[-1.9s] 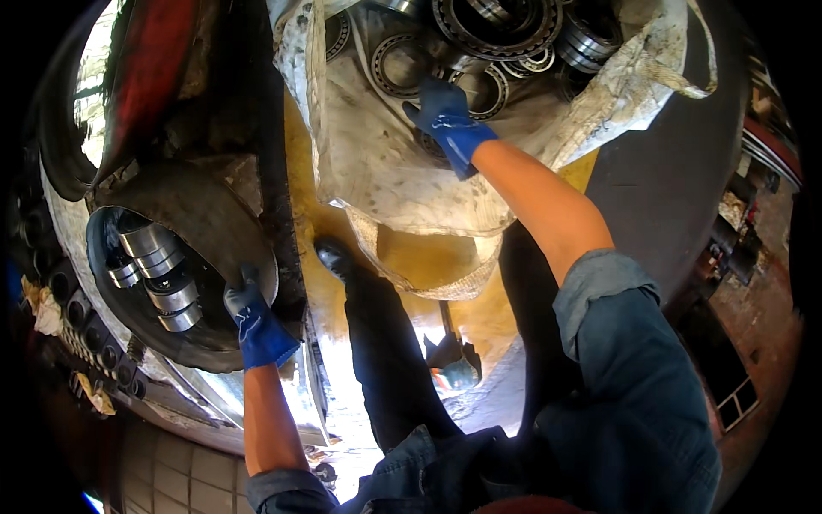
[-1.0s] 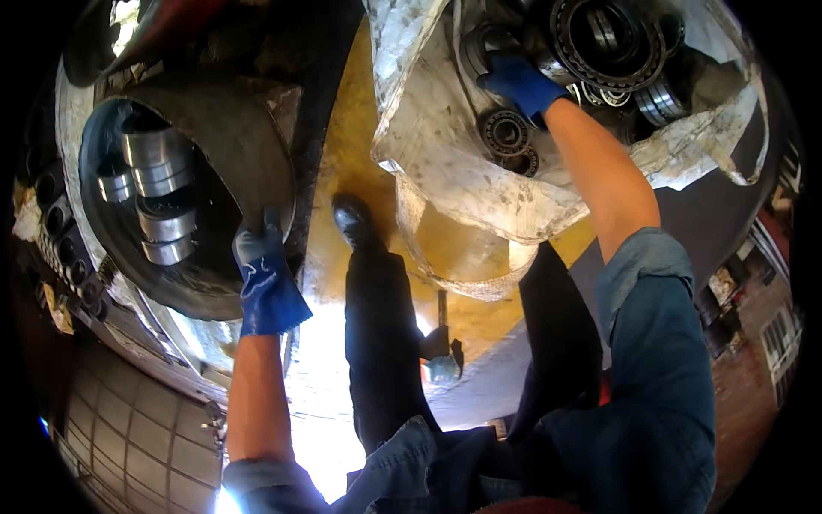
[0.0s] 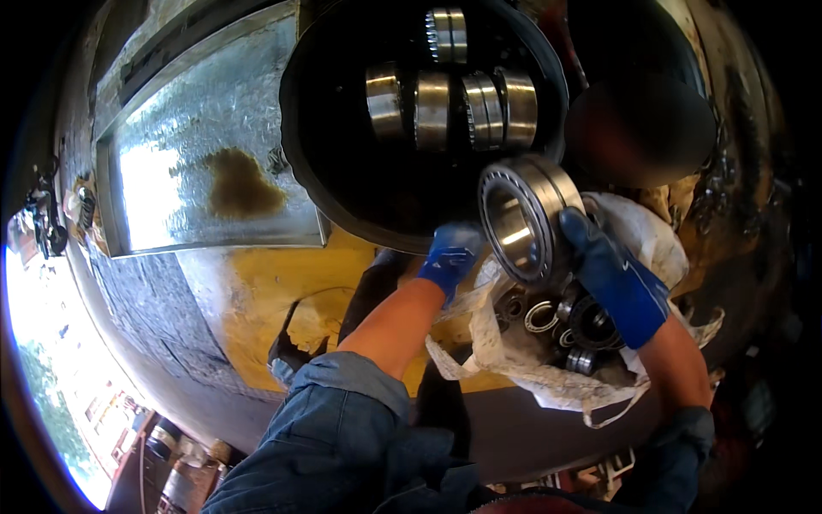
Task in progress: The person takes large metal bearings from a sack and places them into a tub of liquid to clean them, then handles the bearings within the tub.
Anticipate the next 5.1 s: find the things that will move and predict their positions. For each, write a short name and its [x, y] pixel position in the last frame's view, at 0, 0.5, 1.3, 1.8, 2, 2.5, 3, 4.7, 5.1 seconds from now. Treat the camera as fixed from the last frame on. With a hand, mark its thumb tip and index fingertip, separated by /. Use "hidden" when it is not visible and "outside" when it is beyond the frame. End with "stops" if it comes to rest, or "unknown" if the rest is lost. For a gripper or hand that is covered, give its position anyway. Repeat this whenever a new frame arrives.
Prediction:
large steel roller bearing: [529, 218] [405, 16] hidden hidden hidden hidden hidden hidden hidden
large steel roller bearing: [542, 316] [542, 316] [542, 316] [542, 316] [542, 316] [542, 316] [544, 313] [422, 145] [379, 61]
left hand: [473, 242]/[470, 242] [491, 242]/[487, 233] [484, 242]/[480, 235] [458, 228]/[457, 223] [446, 197]/[439, 184] [428, 173]/[414, 157] [424, 168]/[405, 152] [457, 245]/[457, 238] [454, 255]/[451, 250]
right hand: [556, 223]/[546, 228] [395, 6]/[393, 12] [454, 19]/[451, 21] [562, 286]/[562, 275] [543, 322]/[540, 319] [524, 317]/[536, 317] [527, 308]/[526, 306] [469, 165]/[454, 141] [379, 39]/[387, 49]

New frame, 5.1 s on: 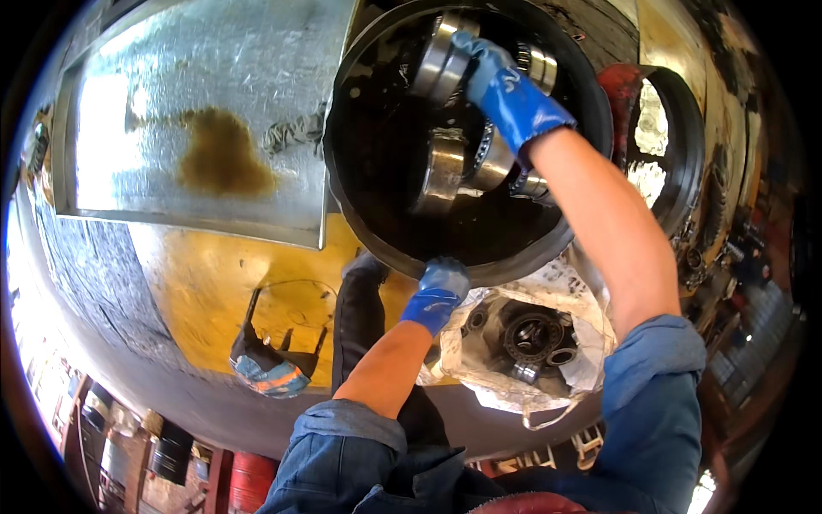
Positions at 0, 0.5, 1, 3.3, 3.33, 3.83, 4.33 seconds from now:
large steel roller bearing: [443, 59] [452, 46] [467, 48] stops
grooved steel roller bearing: hidden hidden hidden [514, 319] [513, 324] [566, 324] [592, 127]
left hand: [458, 277]/[453, 271] [470, 276]/[466, 270] [460, 274]/[458, 264] [462, 262]/[458, 260] [461, 262]/[458, 259] [450, 264]/[444, 255] [452, 266]/[448, 264]
right hand: [459, 38]/[455, 49] [411, 61]/[429, 58] [428, 72]/[448, 61] [511, 327]/[510, 312] [509, 331]/[508, 317] [567, 352]/[559, 328] [588, 143]/[588, 132]

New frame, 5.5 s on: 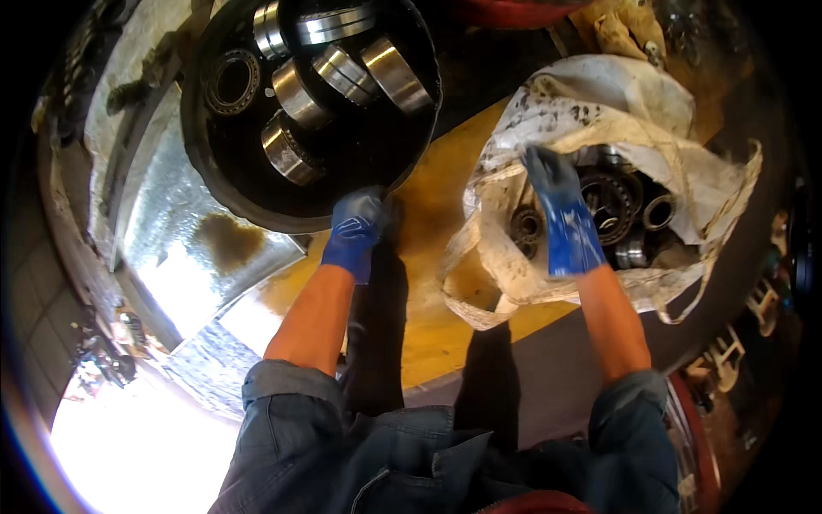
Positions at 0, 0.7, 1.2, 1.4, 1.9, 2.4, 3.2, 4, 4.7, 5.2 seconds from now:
wide smooth steel bearing: hidden [556, 119] hidden hidden hidden [535, 235] [342, 26] [345, 16] [335, 24] [335, 24]
left hand: [391, 197]/[385, 198] [354, 186]/[337, 183] [361, 202]/[360, 202] [368, 209]/[373, 206] [377, 205]/[379, 199] [392, 196]/[390, 193] [396, 203]/[398, 203] [399, 206]/[400, 204] [365, 201]/[362, 193] [329, 174]/[319, 171]
right hand: [530, 160]/[532, 149] [526, 220]/[531, 217] [542, 138]/[552, 129] [541, 131]/[550, 125] [527, 155]/[537, 147] [535, 247]/[538, 235] [361, 50]/[365, 37] [326, 51]/[339, 33] [504, 161]/[509, 150] [581, 266]/[585, 263]

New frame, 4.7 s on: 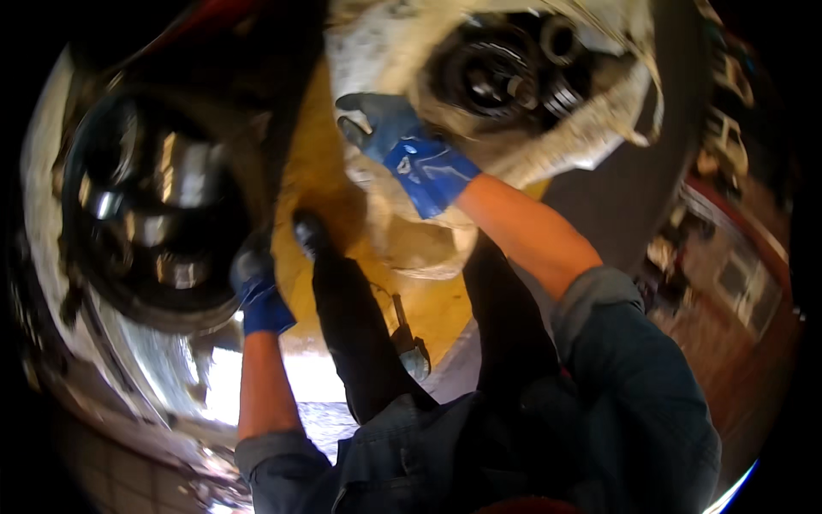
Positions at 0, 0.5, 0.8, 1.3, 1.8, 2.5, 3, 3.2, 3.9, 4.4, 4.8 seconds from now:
double-row steel bearing: [563, 96] [563, 96] [563, 96] [567, 97] [567, 152] [158, 319] [158, 294] [164, 292] [151, 288] stops
large steel roller bearing: hidden hidden hidden hidden hidden hidden hidden hidden hidden [573, 105] [557, 101]
left hand: [263, 245]/[258, 238] [226, 240]/[220, 242] [207, 253]/[195, 253] [212, 248]/[195, 252] [266, 231]/[256, 226] [279, 213]/[282, 207] [293, 213]/[294, 209] [289, 209]/[278, 201] [281, 229]/[282, 226] [234, 241]/[231, 239] [206, 254]/[191, 261]
right hand: [341, 120]/[341, 104] [519, 148]/[522, 142] [553, 101]/[569, 86] [556, 98]/[558, 84] [551, 161]/[548, 149] [160, 308]/[161, 271] [155, 288]/[156, 286] [155, 287]/[161, 286] [249, 201]/[236, 194] [524, 126]/[535, 116] [545, 107]/[553, 90]

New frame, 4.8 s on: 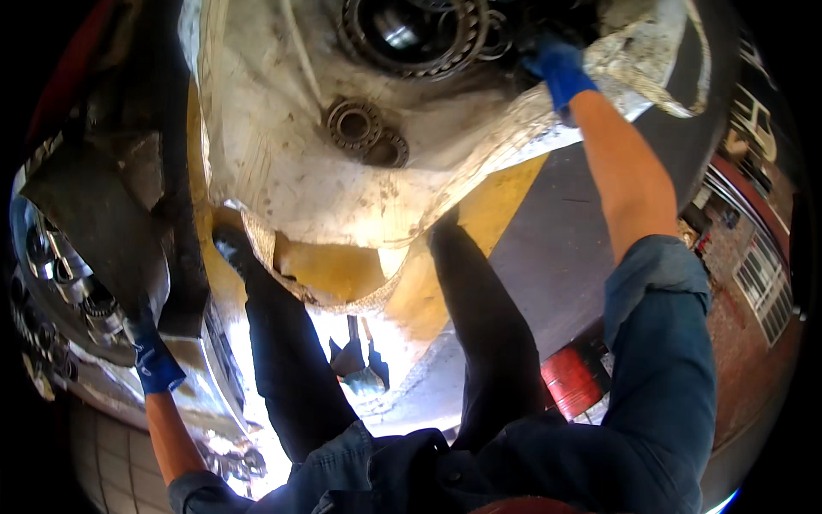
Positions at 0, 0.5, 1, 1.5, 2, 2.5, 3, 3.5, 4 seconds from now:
large steel roller bearing: [545, 42] [528, 58] [424, 170] [53, 349] [40, 223] [38, 228] [36, 233] stops
small steel roller bearing: [353, 125] [353, 125] [353, 125] [353, 125] [353, 125] [353, 125] [353, 125] [372, 120] [362, 154]
left hand: [143, 291]/[136, 296] [141, 288]/[133, 295] [160, 284]/[157, 278] [172, 281]/[178, 276] [174, 274]/[181, 268] [169, 276]/[172, 272] [158, 298]/[154, 293] [166, 290]/[163, 279] [163, 287]/[164, 281]
right hand: [529, 54]/[540, 29] [525, 78]/[524, 52] [471, 207]/[451, 176] [75, 353]/[77, 323] [49, 227]/[41, 213] [171, 238]/[173, 205] [375, 149]/[372, 130] [380, 130]/[371, 113] [369, 157]/[370, 150]

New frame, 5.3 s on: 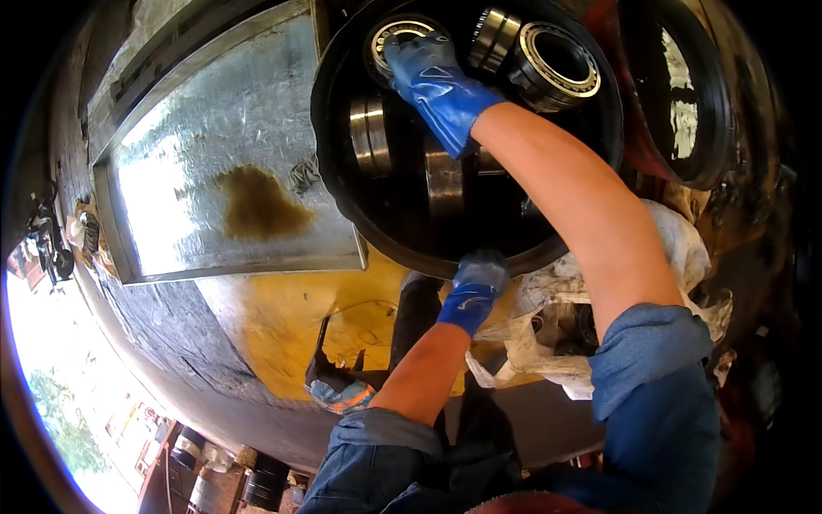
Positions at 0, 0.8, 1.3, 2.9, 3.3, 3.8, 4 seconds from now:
small steel roller bearing: [403, 49] [423, 58] stops
small steel roller bearing: [541, 325] [541, 325] [524, 308] [566, 270] [565, 146] [554, 138] [563, 137]
left hand: [496, 265]/[493, 264] [472, 239]/[463, 227] [446, 202]/[434, 183] [486, 257]/[481, 254] [489, 262]/[485, 257] [483, 263]/[479, 257] [486, 257]/[479, 252]
right hand: [398, 72]/[399, 57] [559, 342]/[569, 337] [526, 322]/[532, 322] [581, 276]/[582, 258] [579, 136]/[586, 144] [555, 120]/[567, 116] [594, 142]/[603, 141]

